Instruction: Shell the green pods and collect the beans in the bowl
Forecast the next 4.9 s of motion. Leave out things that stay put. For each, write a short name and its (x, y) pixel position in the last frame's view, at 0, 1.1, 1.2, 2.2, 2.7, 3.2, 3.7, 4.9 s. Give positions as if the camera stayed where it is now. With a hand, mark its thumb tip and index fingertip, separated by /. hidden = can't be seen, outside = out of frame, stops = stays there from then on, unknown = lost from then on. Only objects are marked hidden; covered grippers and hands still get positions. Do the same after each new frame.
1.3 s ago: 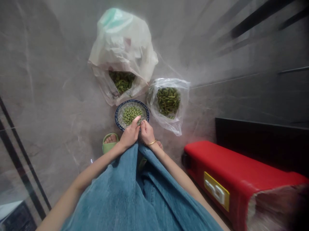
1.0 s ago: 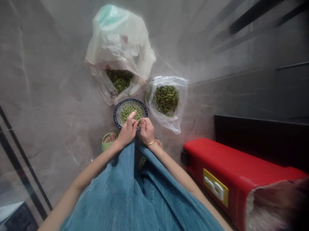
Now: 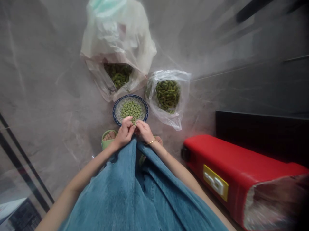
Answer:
left hand: (134, 127)/(133, 117) (136, 125)/(139, 121) (136, 125)/(139, 122) (136, 125)/(138, 124) (134, 118)/(133, 108) (132, 117)/(132, 108) (132, 119)/(132, 109) (132, 114)/(135, 108)
right hand: (134, 121)/(136, 128) (136, 118)/(137, 126) (136, 118)/(138, 126) (133, 119)/(137, 126) (135, 115)/(136, 124) (134, 119)/(130, 118) (136, 121)/(133, 119) (134, 114)/(136, 115)

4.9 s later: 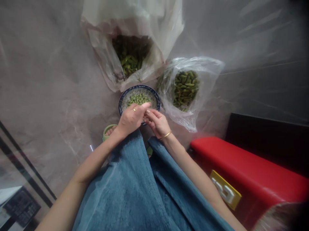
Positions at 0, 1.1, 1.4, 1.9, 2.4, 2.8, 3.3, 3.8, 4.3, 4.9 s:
green bean pod: hidden (191, 80) (183, 85) (171, 93) (156, 102) (156, 104) (153, 103) (150, 108) (148, 109) (149, 106)
left hand: (143, 109)/(148, 102) (146, 94)/(150, 84) (155, 116)/(159, 103) (145, 117)/(153, 108) (155, 120)/(161, 110) (147, 83)/(155, 55) (150, 106)/(155, 90) (147, 111)/(152, 91) (146, 110)/(145, 93) (147, 107)/(148, 97)
right hand: (146, 110)/(146, 110) (186, 79)/(186, 82) (153, 107)/(155, 103) (147, 108)/(153, 122) (162, 92)/(159, 106) (164, 90)/(161, 110) (159, 98)/(154, 112) (153, 98)/(157, 114) (149, 106)/(153, 121) (146, 110)/(146, 112)

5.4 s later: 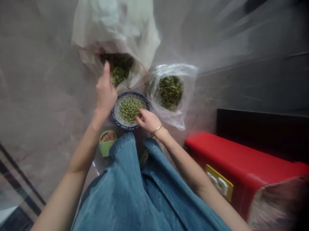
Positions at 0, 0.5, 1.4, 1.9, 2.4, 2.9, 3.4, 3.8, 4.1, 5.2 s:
green bean pod: hidden (174, 89) (141, 112) (141, 112) (145, 113) (143, 114) (142, 116) (140, 117) (141, 117) (146, 116)
left hand: (118, 78)/(110, 65) (126, 83)/(125, 72) (138, 114)/(143, 105) (137, 112)/(139, 105) (142, 113)/(145, 109) (142, 121)/(134, 122) (140, 149)/(129, 150) (144, 125)/(133, 128) (144, 119)/(133, 121) (142, 118)/(154, 104)
right hand: (137, 115)/(137, 114) (174, 90)/(174, 90) (142, 116)/(141, 118) (142, 110)/(142, 116) (147, 102)/(146, 116) (138, 112)/(144, 124) (137, 146)/(146, 150) (142, 112)/(145, 125) (152, 98)/(150, 111) (150, 107)/(148, 121)

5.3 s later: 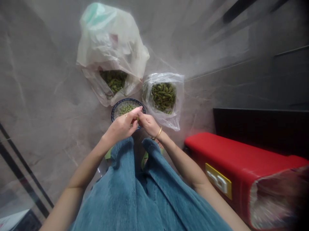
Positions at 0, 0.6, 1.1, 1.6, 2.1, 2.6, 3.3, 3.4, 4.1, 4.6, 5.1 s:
small green bean pod: hidden hidden hidden hidden (160, 100) (168, 97) (140, 91) hidden hidden hidden hidden
dark green bean pod: hidden hidden hidden hidden hidden hidden hidden hidden (165, 91) (158, 96) (147, 103)
left hand: (135, 121)/(141, 108) (133, 116)/(134, 108) (122, 100)/(120, 93) (120, 95)/(116, 84) (127, 100)/(127, 91) (127, 100)/(127, 92) (126, 102)/(127, 94) (125, 101)/(125, 93) (122, 101)/(125, 95) (126, 101)/(128, 96) (146, 107)/(139, 93)
right hand: (138, 113)/(140, 125) (135, 116)/(134, 122) (132, 123)/(132, 121) (164, 101)/(162, 96) (158, 102)/(161, 98) (171, 97)/(170, 97) (139, 94)/(139, 90) (130, 89)/(129, 84) (164, 92)/(164, 91) (159, 93)/(157, 96) (152, 102)/(146, 109)

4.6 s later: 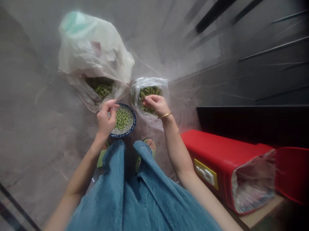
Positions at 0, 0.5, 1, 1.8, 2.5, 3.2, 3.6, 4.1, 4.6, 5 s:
dark green bean pod: (144, 100) (134, 108) (126, 108) (125, 109) (125, 109) (123, 108) (121, 109) (124, 108) (123, 108) (121, 107)
left hand: (114, 107)/(115, 102) (132, 112)/(125, 99) (124, 106)/(114, 98) (123, 107)/(113, 103) (122, 108)/(117, 100) (121, 108)/(113, 101) (123, 109)/(113, 101) (124, 111)/(115, 101) (123, 109)/(115, 103) (121, 107)/(112, 102)
right hand: (145, 97)/(143, 100) (137, 107)/(133, 114) (127, 111)/(121, 114) (124, 112)/(122, 113) (127, 108)/(120, 115) (125, 106)/(120, 114) (122, 109)/(118, 113) (123, 109)/(122, 109) stops

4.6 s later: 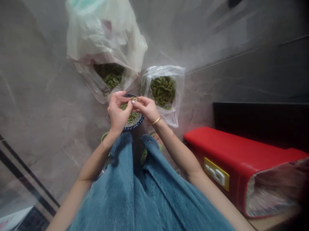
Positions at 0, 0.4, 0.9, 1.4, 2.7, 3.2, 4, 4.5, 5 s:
green bean pod: hidden hidden hidden hidden (162, 101) (142, 107) (140, 107) (137, 109) (134, 111)
left hand: (133, 100)/(125, 93) (131, 99)/(122, 92) (132, 99)/(124, 94) (119, 93)/(120, 94) (134, 100)/(135, 93) (142, 107)/(136, 98) (139, 110)/(139, 100) (139, 112)/(141, 114) (129, 113)/(125, 109)
right hand: (132, 101)/(132, 101) (133, 101)/(131, 101) (132, 98)/(132, 100) (131, 104)/(129, 102) (160, 99)/(160, 99) (142, 109)/(142, 109) (140, 108)/(143, 116) (136, 105)/(140, 114) (135, 117)/(131, 112)

